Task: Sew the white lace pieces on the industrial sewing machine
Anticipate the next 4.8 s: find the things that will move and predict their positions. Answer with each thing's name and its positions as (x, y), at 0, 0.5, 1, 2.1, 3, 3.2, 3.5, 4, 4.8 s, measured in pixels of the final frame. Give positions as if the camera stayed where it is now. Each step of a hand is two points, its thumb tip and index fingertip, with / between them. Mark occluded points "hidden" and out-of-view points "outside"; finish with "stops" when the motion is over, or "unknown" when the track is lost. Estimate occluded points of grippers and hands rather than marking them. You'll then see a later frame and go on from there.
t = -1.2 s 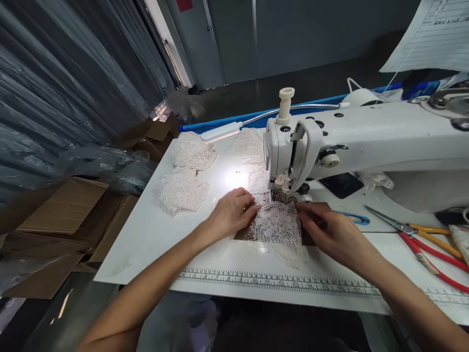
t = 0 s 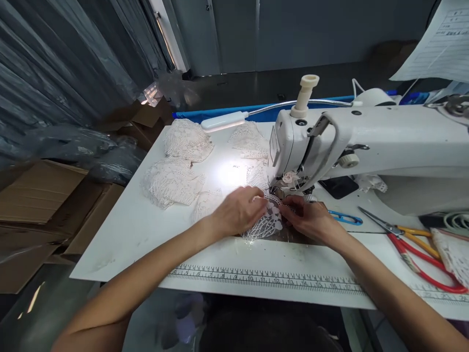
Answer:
left hand: (266, 210)/(266, 205) (267, 216)/(273, 209) (267, 219)/(267, 217) (266, 218)/(270, 218) (264, 219)/(268, 212) (265, 218)/(268, 212) (267, 217)/(267, 213) (272, 225)/(273, 221) (267, 221)/(267, 224)
right hand: (281, 207)/(281, 210) (273, 219)/(269, 218) (287, 206)/(278, 202) (284, 225)/(268, 220) (283, 224)/(270, 221) (288, 218)/(272, 210) (289, 214)/(275, 205) (281, 218)/(269, 207) (291, 219)/(273, 208)

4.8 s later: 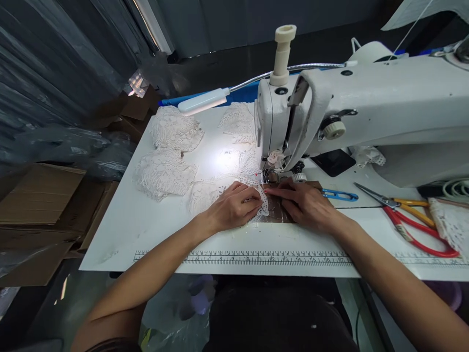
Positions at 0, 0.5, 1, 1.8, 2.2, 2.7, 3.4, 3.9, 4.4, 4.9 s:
white lace piece: (256, 198) (256, 202) (253, 201) (255, 197) (254, 193) (256, 194) (255, 188) (254, 186) (255, 185) (255, 182)
left hand: (260, 205)/(261, 207) (259, 206)/(262, 209) (260, 207)/(262, 208) (260, 205)/(262, 202) (260, 207)/(261, 195) (259, 192)/(265, 187) stops
right hand: (284, 201)/(266, 192) (277, 202)/(264, 196) (287, 201)/(268, 195) (278, 211)/(262, 208) (278, 211)/(262, 208) (278, 205)/(263, 200) (277, 203)/(262, 196) stops

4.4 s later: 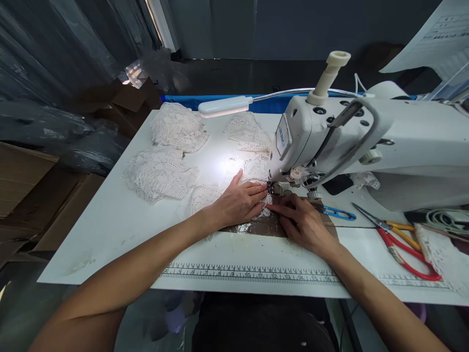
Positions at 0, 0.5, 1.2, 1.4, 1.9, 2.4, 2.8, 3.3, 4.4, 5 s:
white lace piece: (260, 196) (261, 193) (259, 186) (259, 186) (258, 188) (254, 183) (252, 175) (250, 181) (253, 184) (252, 180)
blue thread snips: (339, 213) (339, 213) (339, 213) (339, 213) (336, 213) (334, 212) (328, 210) hidden hidden (322, 193)
left hand: (266, 205)/(270, 198) (265, 204)/(272, 197) (269, 198)/(266, 195) (268, 195)/(265, 194) (263, 194)/(264, 193) (263, 209)/(265, 211) (259, 201)/(273, 204) (267, 195)/(264, 178) (263, 199)/(263, 191) (269, 197)/(268, 197)
right hand: (283, 217)/(267, 208) (282, 216)/(267, 206) (282, 211)/(267, 199) (280, 210)/(267, 196) (303, 200)/(295, 202) (323, 209)/(313, 198) (321, 214)/(317, 208) (280, 200)/(283, 202) (286, 208)/(285, 209) (285, 199)/(278, 194)

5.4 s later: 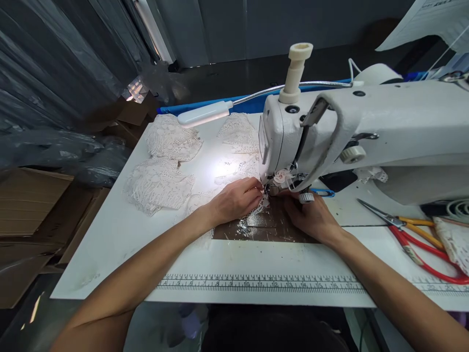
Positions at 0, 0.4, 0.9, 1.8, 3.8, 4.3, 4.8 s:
white lace piece: (246, 182) (245, 183) (246, 181) (243, 181) (243, 170) stops
white lace piece: (199, 203) (199, 203) (199, 203) (199, 203) (199, 203) (191, 224) (252, 247)
left hand: (262, 198)/(260, 200) (261, 201)/(258, 204) (262, 207)/(264, 205) (261, 213)/(262, 210) (231, 177)/(240, 171) (203, 201)/(204, 203) (263, 263)/(271, 255)
right hand: (285, 202)/(278, 197) (283, 205)/(271, 197) (280, 207)/(266, 198) (280, 214)/(265, 205) unknown

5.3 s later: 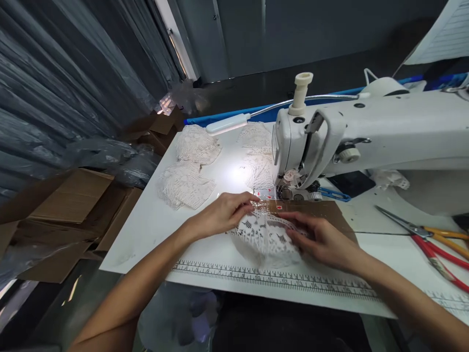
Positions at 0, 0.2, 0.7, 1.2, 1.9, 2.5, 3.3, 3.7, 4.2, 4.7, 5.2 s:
white lace piece: (267, 238) (259, 222) (263, 223) (269, 224) (270, 212) (265, 206) (264, 207) (263, 209) (265, 210) (267, 211) (267, 206)
left hand: (255, 210)/(262, 205) (248, 198)/(252, 192) (278, 217)/(278, 215) (270, 209)/(267, 212) (271, 232)/(269, 224) (272, 220)/(272, 221) (274, 228)/(272, 229) (277, 232)/(276, 226) (276, 236)/(272, 215) (277, 233)/(276, 210) (277, 226)/(276, 205)
right hand: (288, 232)/(276, 218) (293, 209)/(287, 201) (295, 207)/(291, 207) (283, 222)/(281, 229) (293, 209)/(284, 203) (301, 216)/(284, 209) (299, 212)/(286, 197) (295, 231)/(277, 225) stops

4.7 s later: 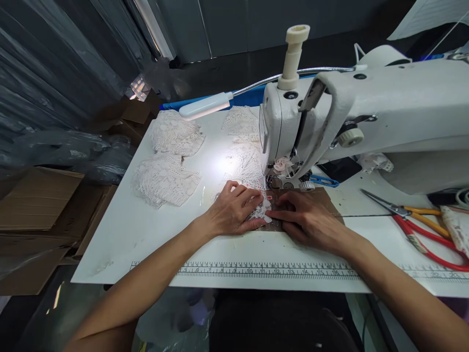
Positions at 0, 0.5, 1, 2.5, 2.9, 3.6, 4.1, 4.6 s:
white lace piece: (256, 206) (255, 202) (255, 198) (255, 192) (255, 192) (255, 187) (255, 185) (248, 178)
left hand: (268, 225)/(265, 201) (267, 219)/(265, 197) (263, 202)/(266, 190) (263, 201)/(265, 191) (263, 201)/(265, 191) (263, 198)/(265, 188) (262, 191)/(262, 182) (260, 185)/(260, 188)
right hand: (284, 221)/(267, 217) (282, 221)/(266, 216) (282, 212)/(264, 205) (280, 213)/(266, 206) (281, 213)/(266, 206) (281, 208)/(266, 200) (288, 201)/(277, 187) (282, 207)/(270, 196)

